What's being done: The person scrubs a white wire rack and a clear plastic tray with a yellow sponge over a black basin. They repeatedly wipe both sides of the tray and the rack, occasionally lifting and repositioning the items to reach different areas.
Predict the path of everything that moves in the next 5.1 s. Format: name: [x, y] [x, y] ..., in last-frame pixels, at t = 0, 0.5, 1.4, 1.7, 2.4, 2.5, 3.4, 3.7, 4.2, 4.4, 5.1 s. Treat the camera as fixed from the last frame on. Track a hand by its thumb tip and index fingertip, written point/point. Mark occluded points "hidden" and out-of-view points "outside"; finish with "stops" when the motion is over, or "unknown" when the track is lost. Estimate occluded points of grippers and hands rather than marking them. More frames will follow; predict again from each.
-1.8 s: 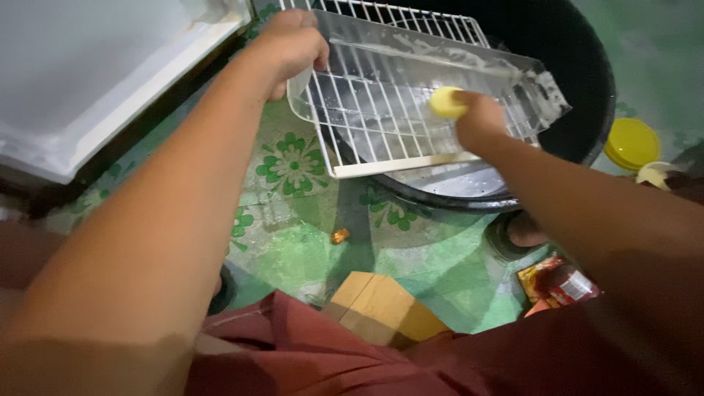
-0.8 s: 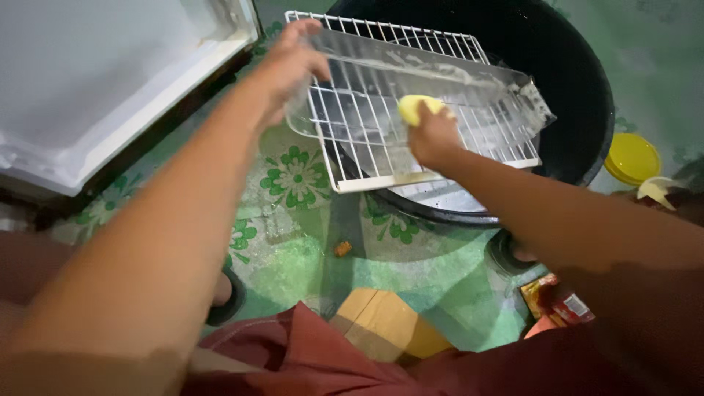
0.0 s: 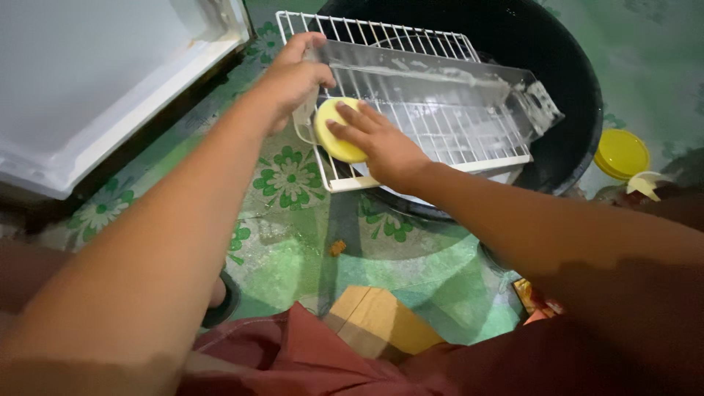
round yellow sponge: [342, 129] [447, 124] [393, 108] [341, 107] [450, 119] [439, 119] [454, 120] [434, 93] [423, 85] [521, 122] [496, 112]
left hand: [330, 81]/[325, 39] [331, 78]/[327, 37] [323, 80]/[325, 39] [325, 81]/[322, 40] [335, 86]/[334, 43] [337, 85]/[337, 45] [337, 87]/[334, 44] [339, 87]/[338, 43] [339, 84]/[335, 41] [338, 81]/[336, 42] [321, 82]/[319, 55]
right hand: [378, 161]/[331, 126] [464, 150]/[448, 123] [403, 125]/[395, 102] [354, 131]/[324, 97] [450, 129]/[446, 120] [439, 126]/[436, 119] [460, 143]/[444, 131] [457, 131]/[451, 122] [401, 114]/[390, 97] [435, 108]/[428, 90] [485, 105]/[488, 87]

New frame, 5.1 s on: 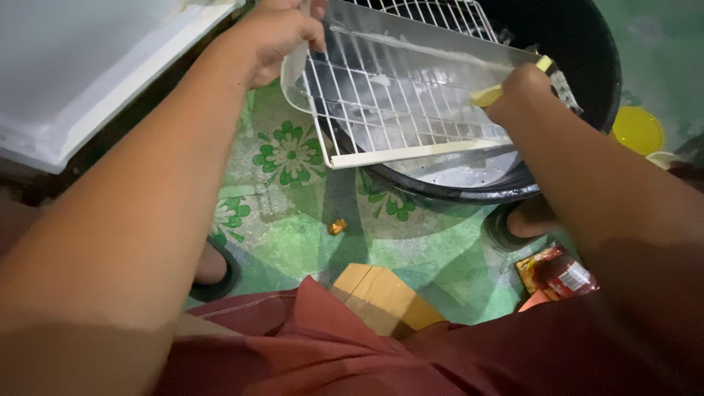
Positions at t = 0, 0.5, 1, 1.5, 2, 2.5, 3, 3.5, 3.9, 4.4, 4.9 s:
round yellow sponge: [508, 85] [455, 42] [319, 75] [411, 93] [544, 65] [547, 40] [510, 29] [377, 31] [345, 83] [448, 98] [444, 98]
clear plastic tray: [424, 79] [418, 63] [425, 72] [432, 77] [432, 76] [431, 78] [432, 73] [436, 72] [449, 82] [450, 84] [446, 78]
left hand: [323, 48]/[321, 17] [319, 41]/[311, 27] [325, 43]/[321, 30] [331, 48]/[331, 21] [331, 46]/[336, 13] [330, 46]/[337, 5] [329, 47]/[336, 4] [335, 47]/[339, 6] [347, 54]/[351, 16] [352, 57]/[352, 15] [350, 52]/[351, 7]
right hand: [497, 77]/[501, 57] [448, 53]/[459, 27] [345, 101]/[317, 63] [437, 109]/[415, 81] [528, 72]/[536, 47] [525, 61]/[539, 51] [489, 47]/[500, 49] [374, 74]/[381, 42] [370, 102]/[347, 76] [466, 119]/[454, 100] [387, 107]/[383, 93]

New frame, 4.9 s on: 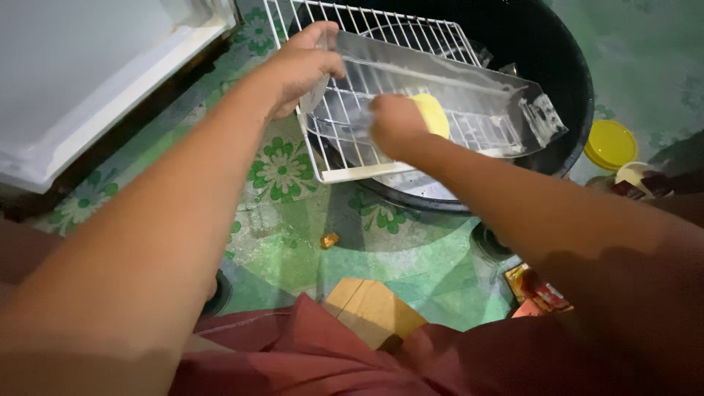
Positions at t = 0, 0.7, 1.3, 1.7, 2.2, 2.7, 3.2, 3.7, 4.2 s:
round yellow sponge: [430, 116] [457, 135] [410, 101] [450, 124] [381, 120] [424, 133] [441, 97] [369, 98] [456, 117]
left hand: [340, 73]/[340, 31] [339, 76]/[338, 34] [337, 75]/[334, 30] [345, 83]/[343, 43] stops
right hand: [376, 124]/[372, 111] [432, 133]/[476, 125] [360, 122]/[366, 109] [421, 127]/[442, 112] [378, 125]/[389, 106] [424, 120]/[436, 108] [444, 93]/[441, 102] [379, 92]/[378, 71] [455, 93]/[455, 101]

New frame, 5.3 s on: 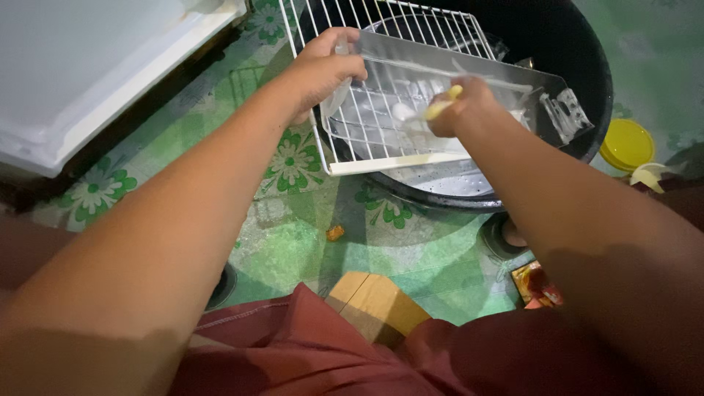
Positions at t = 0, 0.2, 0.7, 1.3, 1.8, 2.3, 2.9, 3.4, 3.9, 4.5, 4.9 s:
round yellow sponge: [443, 103] [417, 88] [450, 88] [393, 82] [415, 98] [439, 140] [365, 93] [445, 102] [389, 103] [384, 100] [396, 102]
clear plastic tray: [453, 98] [453, 97] [452, 98] [453, 98] [452, 100] [450, 98] [454, 99] [451, 100] [451, 100] [450, 100] [431, 95]
left hand: [362, 74]/[357, 35] [362, 74]/[359, 36] [361, 73]/[357, 33] [362, 73]/[359, 36] [362, 74]/[358, 36] [362, 76]/[357, 37] [364, 76]/[360, 39] [368, 75]/[359, 36] [368, 74]/[360, 38] [364, 74]/[361, 38] [333, 65]/[330, 38]
right hand: [449, 75]/[444, 83] [418, 59]/[414, 68] [457, 64]/[450, 72] [405, 49]/[396, 56] [441, 70]/[430, 75] [438, 91]/[433, 99] [368, 117]/[363, 113] [436, 122]/[441, 86] [397, 125]/[392, 87] [387, 119]/[387, 92] [398, 119]/[397, 88]

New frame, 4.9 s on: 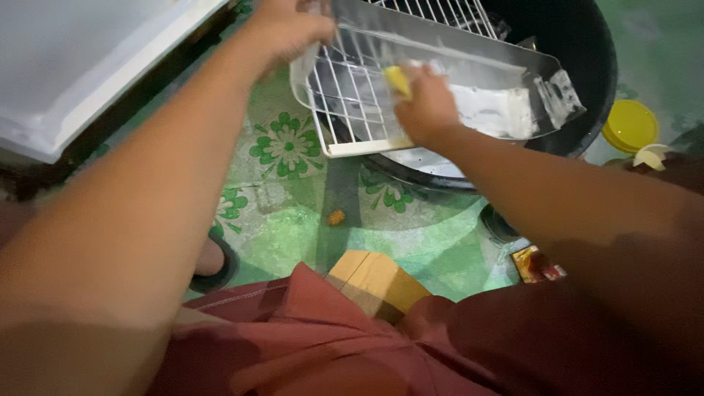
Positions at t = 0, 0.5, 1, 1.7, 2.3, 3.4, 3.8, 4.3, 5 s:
round yellow sponge: [398, 81] [469, 89] [429, 81] [395, 70] [450, 56] [442, 15] [446, 31] [444, 71] [441, 5]
clear plastic tray: [433, 73] [387, 67] [407, 69] [453, 67] [475, 77] [416, 37] [431, 52] [444, 56] [434, 38]
left hand: [333, 42]/[330, 14] [266, 16]/[259, 17] [301, 19]/[299, 16] [383, 58]/[368, 45] [439, 127]/[420, 89] [457, 94]/[450, 68] [420, 41]/[389, 50] [404, 42]/[380, 41] [368, 28]/[357, 22]
right hand: [400, 99]/[398, 68] [465, 103]/[478, 78] [425, 93]/[435, 76] [383, 53]/[396, 57] [461, 15]/[471, 37] [419, 15]/[438, 22] outside [486, 33]/[465, 48] [438, 18]/outside

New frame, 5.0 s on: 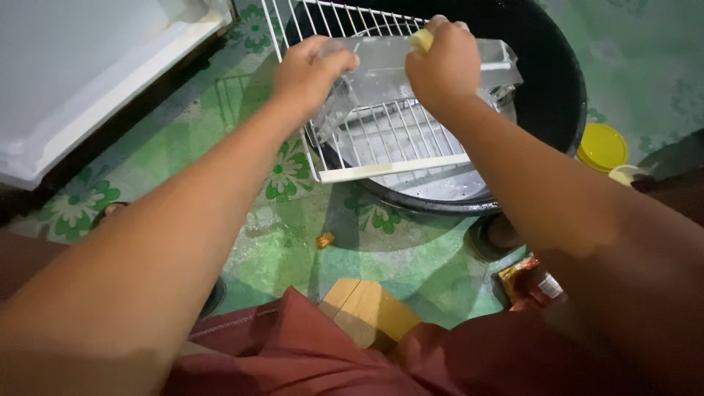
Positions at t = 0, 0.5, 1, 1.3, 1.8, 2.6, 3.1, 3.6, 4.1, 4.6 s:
round yellow sponge: [421, 41] [415, 34] [363, 50] [413, 36] [367, 28] [374, 36] [463, 68] [375, 34] [440, 65] [420, 39]
left hand: [353, 63]/[343, 56] [356, 117]/[323, 32] [352, 114]/[310, 39] [348, 117]/[318, 41] [348, 118]/[323, 43] [347, 112]/[320, 42] [346, 118]/[319, 43] [348, 113]/[318, 44] [347, 117]/[318, 44] [348, 111]/[319, 43]
right hand: [419, 52]/[428, 32] [409, 46]/[418, 28] [359, 58]/[368, 37] [397, 41]/[405, 24] [364, 43]/[359, 23] [365, 43]/[367, 28] [452, 55]/[458, 39] [364, 37]/[375, 19] [443, 50]/[456, 32] [388, 42]/[446, 33]

